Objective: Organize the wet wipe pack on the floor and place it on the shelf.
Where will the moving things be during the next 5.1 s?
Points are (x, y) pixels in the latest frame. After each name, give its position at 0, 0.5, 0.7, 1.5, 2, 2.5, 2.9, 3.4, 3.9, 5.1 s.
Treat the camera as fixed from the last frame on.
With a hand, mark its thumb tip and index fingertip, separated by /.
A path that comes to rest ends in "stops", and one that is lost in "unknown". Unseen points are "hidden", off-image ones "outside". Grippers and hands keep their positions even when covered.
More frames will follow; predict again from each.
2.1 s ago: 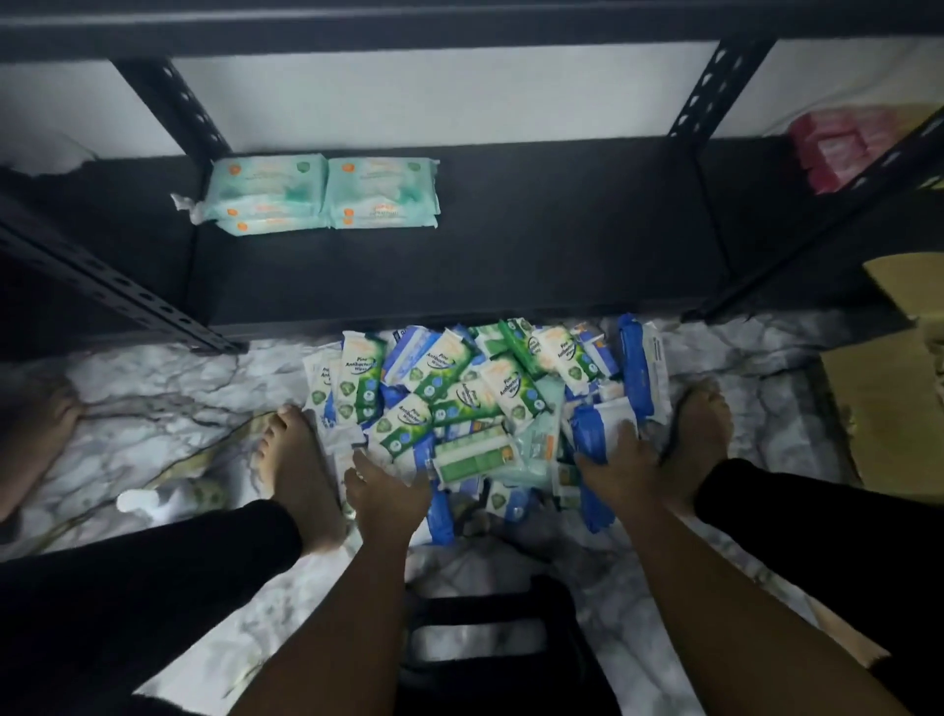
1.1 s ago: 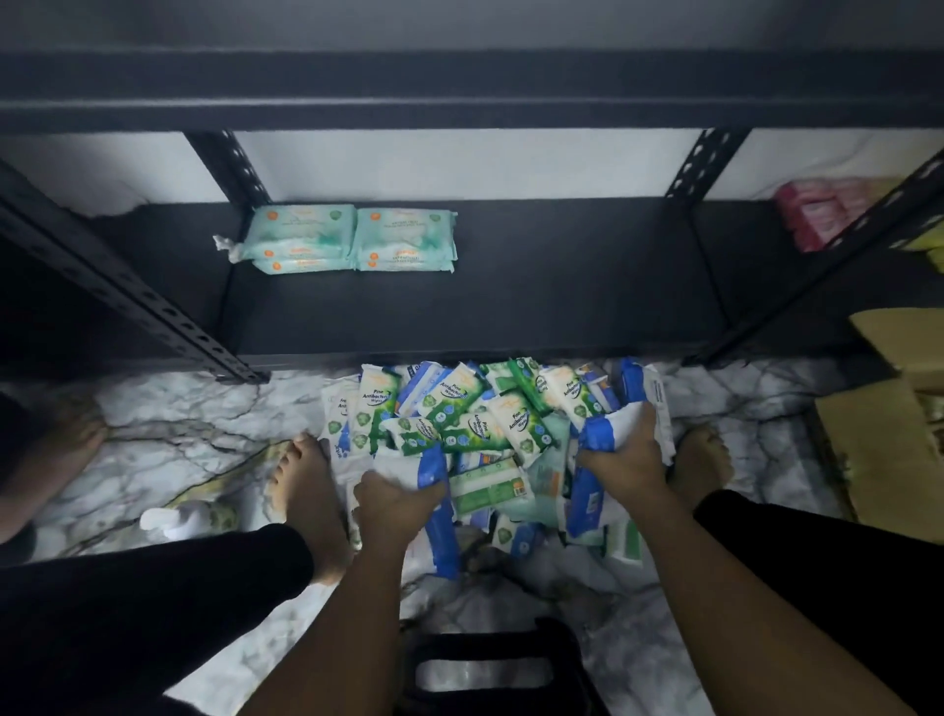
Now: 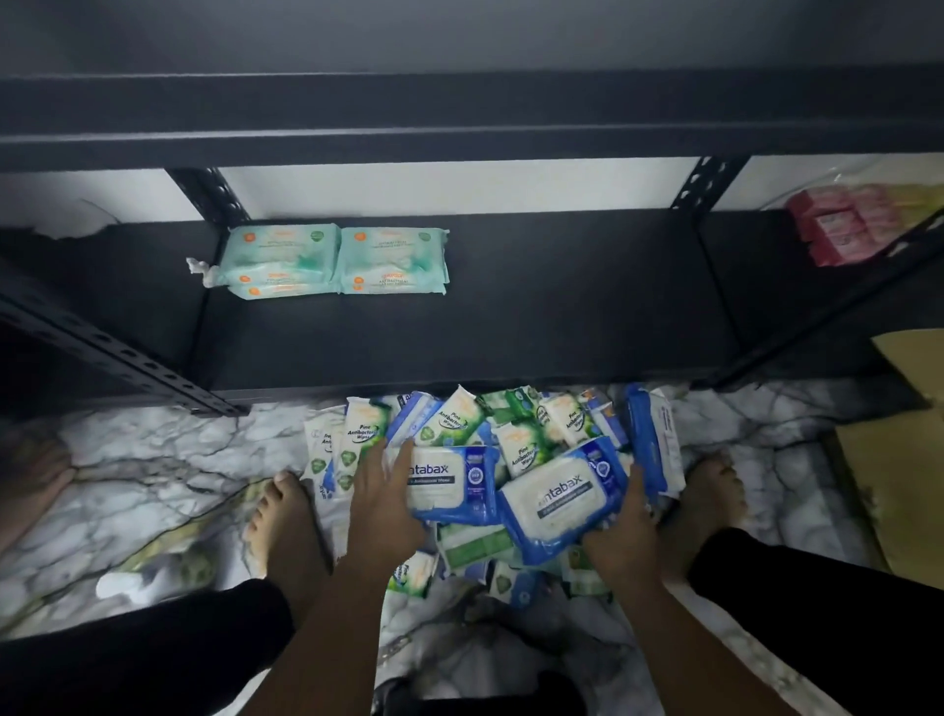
large blue Antabax wipes pack: (440, 484) (448, 487) (470, 450) (526, 329) (532, 272) (534, 254) (528, 259) stops
large blue Antabax wipes pack: (563, 499) (559, 502) (596, 450) (641, 342) (635, 278) (632, 258) stops
left hand: (423, 532)/(408, 442) (439, 520)/(438, 445) (461, 483)/(459, 410) (539, 355)/(538, 326) (546, 293)/(543, 273) (547, 275)/(544, 256) (533, 311)/(533, 279) (458, 508)/(461, 467) (489, 544)/(459, 511) (390, 430)/(388, 429)
right hand: (584, 516)/(626, 462) (579, 539)/(552, 457) (630, 501)/(604, 416) (635, 381)/(627, 331) (631, 311)/(620, 262) (631, 285)/(616, 242) (642, 329)/(654, 282) (580, 506)/(579, 486) (548, 487)/(555, 475) (474, 418)/(484, 404)

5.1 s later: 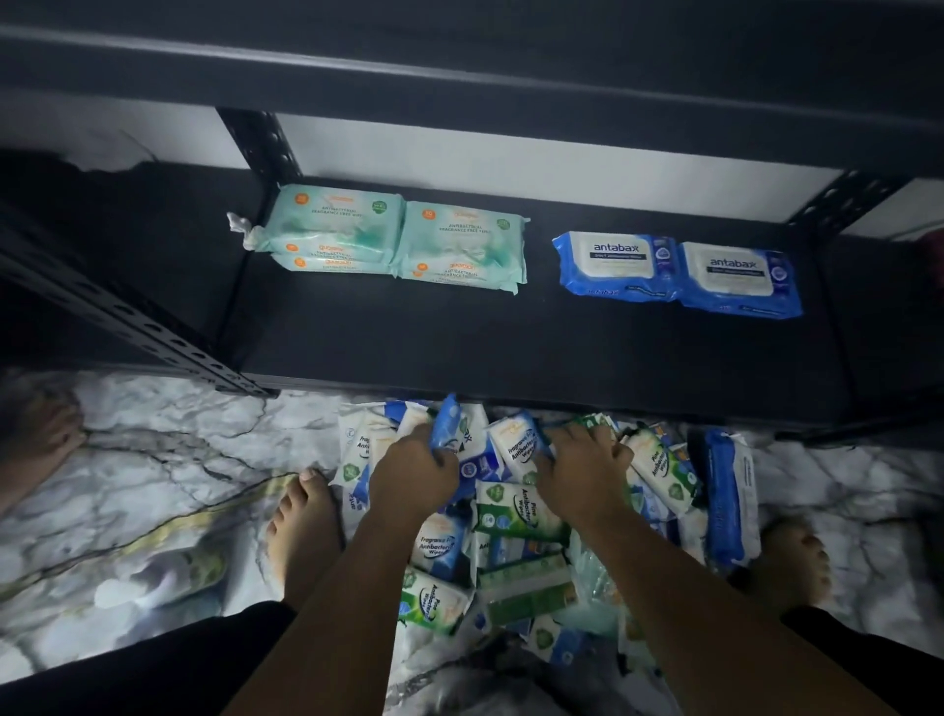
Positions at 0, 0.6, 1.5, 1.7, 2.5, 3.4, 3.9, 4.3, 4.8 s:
small blue-white wipes pack: (447, 425) (456, 439) (589, 502) (614, 459) (591, 369) (610, 333) (596, 337) stops
small blue-white wipes pack: (519, 443) (552, 428) (722, 458) (727, 430) (664, 384) (670, 346) stops
left hand: (439, 449)/(434, 445) (454, 460)/(438, 435) (595, 518)/(564, 440) (601, 464)/(606, 408) (585, 384)/(584, 355) (600, 336)/(592, 301) (442, 482)/(451, 466) (429, 564)/(426, 556) (466, 549)/(416, 520)
right hand: (536, 448)/(547, 430) (528, 443)/(559, 421) (753, 475)/(760, 464) (753, 446)/(763, 440) (650, 401)/(677, 378) (653, 353)/(684, 338) (604, 464)/(607, 448) (574, 528)/(556, 480) (546, 486)/(527, 443)

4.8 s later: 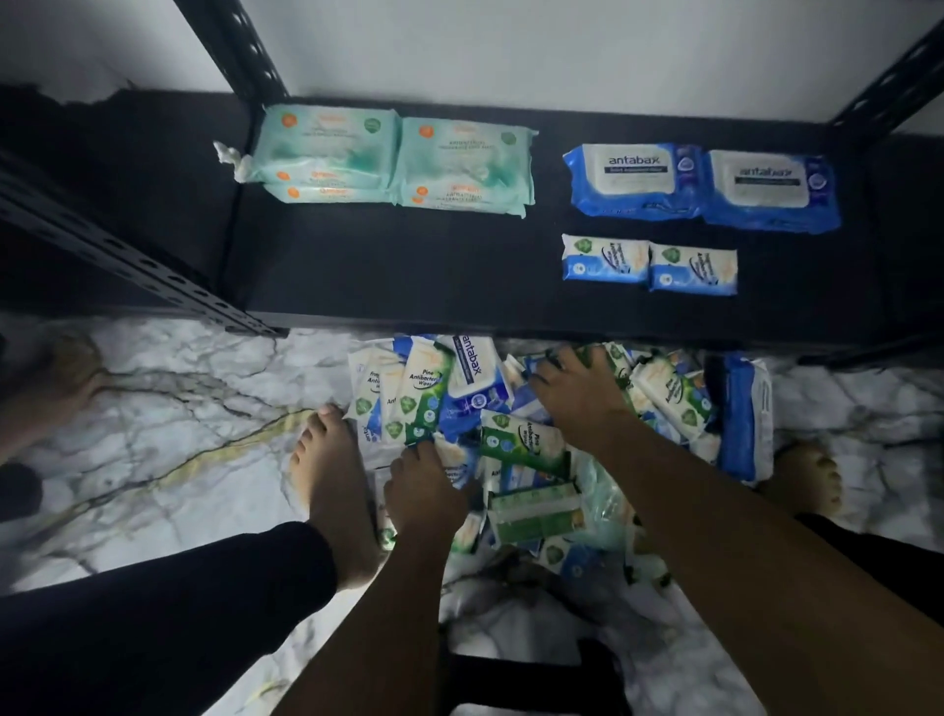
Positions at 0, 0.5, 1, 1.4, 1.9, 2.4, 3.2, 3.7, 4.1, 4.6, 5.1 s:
small blue-white wipes pack: (451, 465) (458, 447) (523, 440) (595, 434) (641, 401) (719, 263) (699, 263) stops
small blue-white wipes pack: (531, 399) (542, 398) (654, 434) (720, 466) (787, 409) (847, 307) (780, 276) stops
small blue-white wipes pack: hidden hidden hidden hidden hidden hidden hidden (542, 450) (542, 450) (542, 457) (558, 460)
small blue-white wipes pack: hidden hidden hidden hidden hidden (675, 480) (675, 480) (675, 480) (675, 480) (669, 477) (704, 518)
left hand: (478, 476)/(430, 450) (478, 468)/(450, 441) (551, 474)/(524, 420) (583, 471)/(575, 418) (643, 403)/(599, 370) (705, 250)/(683, 233) (692, 245)/(670, 220) (561, 371)/(566, 368) (523, 465)/(515, 461) (562, 487)/(515, 477) (587, 485)/(547, 470)
right hand: (556, 415)/(537, 374) (578, 413)/(555, 364) (673, 437)/(645, 427) (732, 457)/(719, 451) (811, 417)/(812, 420) (862, 312)/(895, 318) (789, 278)/(811, 284) (763, 405)/(767, 405) (654, 509)/(672, 473) (641, 502)/(670, 490) (686, 521)/(711, 523)

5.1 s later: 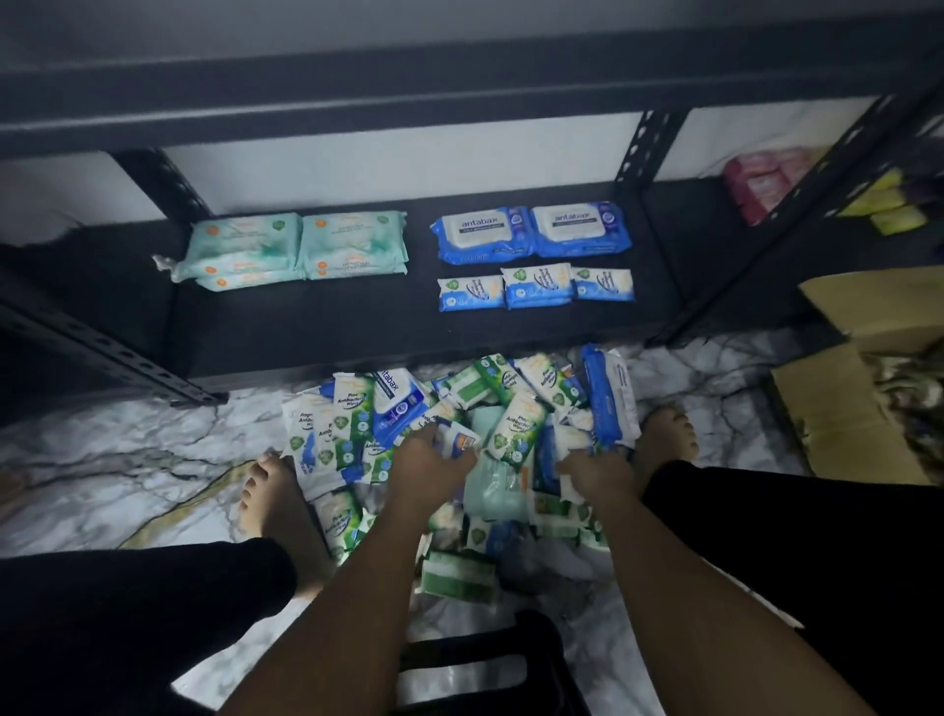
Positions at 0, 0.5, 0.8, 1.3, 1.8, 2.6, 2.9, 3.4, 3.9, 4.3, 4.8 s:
large blue Antabax wipes pack: (609, 394) (609, 394) (609, 394) (609, 394) (609, 394) (609, 394) (609, 394) (609, 394) (567, 407) (589, 392) (553, 414)
mint green wipes pack: (496, 472) (496, 472) (496, 472) (496, 472) (496, 472) (496, 472) (496, 472) (496, 472) (496, 472) (487, 424) (417, 406)
small blue-white wipes pack: (454, 441) (476, 449) (476, 438) (493, 355) (464, 278) (473, 287) stops
small blue-white wipes pack: (566, 458) (564, 419) (563, 408) (583, 353) (577, 286) (606, 275) stops
left hand: (471, 448)/(444, 449) (477, 407)/(507, 435) (496, 407)/(471, 392) (488, 365)/(480, 340) (452, 265)/(446, 260) (455, 273)/(449, 268) (435, 288)/(425, 280) (421, 435)/(411, 438) (541, 469)/(471, 432) (523, 479)/(455, 413) (455, 444)/(378, 386)
right hand: (555, 464)/(581, 466) (559, 414)/(560, 419) (561, 413)/(600, 376) (580, 350)/(620, 347) (577, 285)/(607, 288) (606, 271)/(636, 281) (642, 310)/(665, 322) (570, 391)/(604, 367) (542, 402)/(588, 381) (579, 372)/(584, 389) (555, 408)/(547, 399)

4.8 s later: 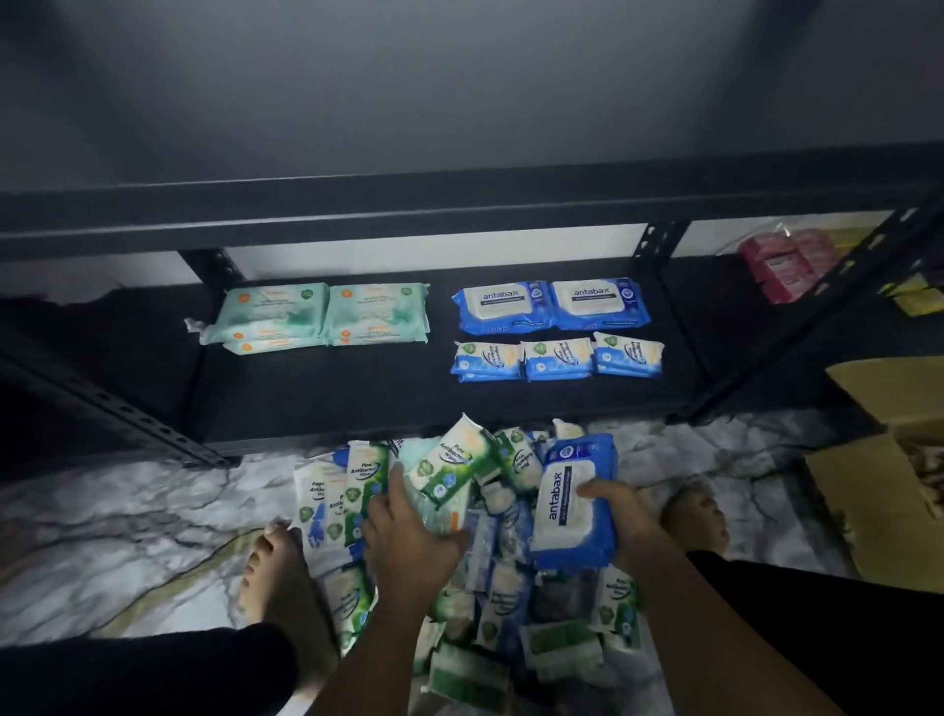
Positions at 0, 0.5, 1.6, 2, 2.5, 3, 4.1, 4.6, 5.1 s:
large blue Antabax wipes pack: (574, 502) (548, 513) (547, 528) (548, 531) (549, 526) (549, 508) (502, 287) stops
mint green wipes pack: (432, 487) (425, 486) (451, 538) (438, 519) (452, 526) (456, 509) (375, 295) stops
left hand: (471, 531)/(394, 464) (455, 538)/(388, 473) (446, 590)/(422, 507) (468, 553)/(409, 527) (436, 575)/(480, 489) (459, 542)/(453, 464) (393, 325)/(386, 276) (390, 328)/(379, 266) (401, 520)/(398, 497)
right hand: (576, 495)/(567, 484) (543, 528)/(575, 519) (546, 557)/(550, 482) (542, 555)/(561, 496) (533, 565)/(561, 491) (552, 537)/(558, 483) (499, 310)/(499, 268) (497, 311)/(492, 265) (531, 500)/(550, 483)

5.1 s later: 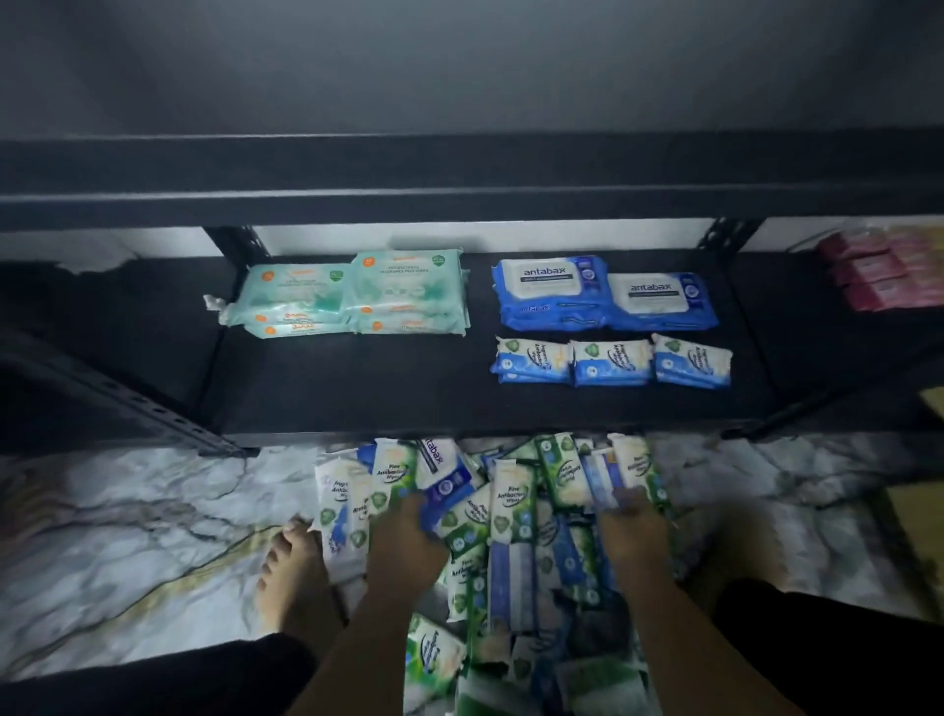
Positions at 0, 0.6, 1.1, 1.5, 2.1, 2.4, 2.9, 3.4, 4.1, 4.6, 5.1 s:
small blue-white wipes pack: (510, 586) (510, 586) (510, 586) (510, 586) (521, 568) (522, 580) (514, 571) (522, 511) (523, 434) (525, 406) (530, 393)
small blue-white wipes pack: (555, 549) (555, 549) (553, 529) (578, 521) (606, 530) (611, 538) (628, 585) (623, 507) (627, 444) (609, 402) (608, 394)
left hand: (432, 536)/(429, 508) (423, 539)/(449, 469) (426, 509)/(461, 448) (433, 531)/(445, 525) (550, 587)/(497, 551) (522, 624)/(498, 555) (515, 599)/(507, 563) (542, 466)/(519, 491) (522, 424)/(519, 422) (520, 390)/(493, 382) (524, 380)/(494, 369)
right hand: (578, 523)/(599, 504) (599, 579)/(597, 553) (540, 554)/(563, 532) (575, 542)/(594, 529) (587, 548)/(614, 548) (602, 555)/(621, 556) (639, 573)/(657, 550) (635, 508)/(662, 501) (634, 446)/(660, 445) (620, 397)/(641, 392) (618, 389)/(638, 389)

